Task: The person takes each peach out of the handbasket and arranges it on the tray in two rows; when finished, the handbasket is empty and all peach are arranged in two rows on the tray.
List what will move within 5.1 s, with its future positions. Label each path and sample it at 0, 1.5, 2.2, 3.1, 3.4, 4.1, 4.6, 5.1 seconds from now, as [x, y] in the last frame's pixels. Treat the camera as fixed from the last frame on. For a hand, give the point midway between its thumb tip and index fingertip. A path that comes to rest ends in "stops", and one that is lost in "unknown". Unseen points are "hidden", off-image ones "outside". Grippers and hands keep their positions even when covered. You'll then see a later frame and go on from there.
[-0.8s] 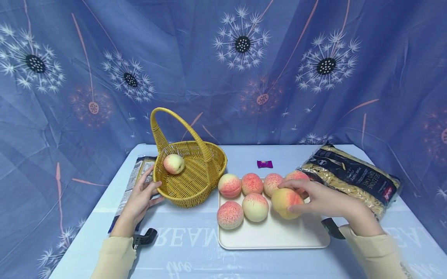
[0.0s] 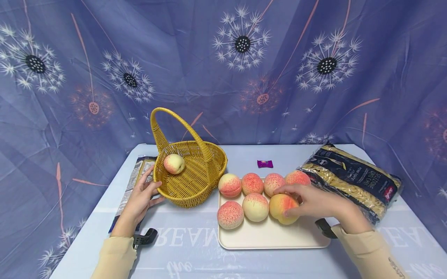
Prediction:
right hand: [279, 205] [255, 189] [178, 179] [163, 157] [167, 155] [165, 161] [164, 166] [168, 166]

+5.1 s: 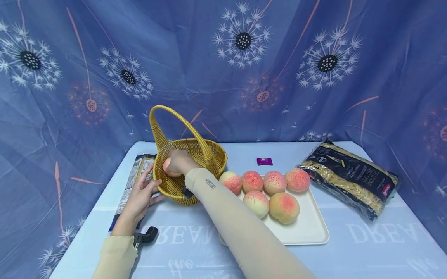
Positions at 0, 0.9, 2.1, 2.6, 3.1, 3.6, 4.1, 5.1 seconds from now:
pale cream peach with pink blush: [172, 165] [165, 163] [169, 156] [193, 157] [235, 162] [278, 171] [308, 188] [311, 203]
right hand: [168, 164] [157, 161] [160, 154] [185, 157] [231, 162] [278, 169] [311, 186] [315, 201]

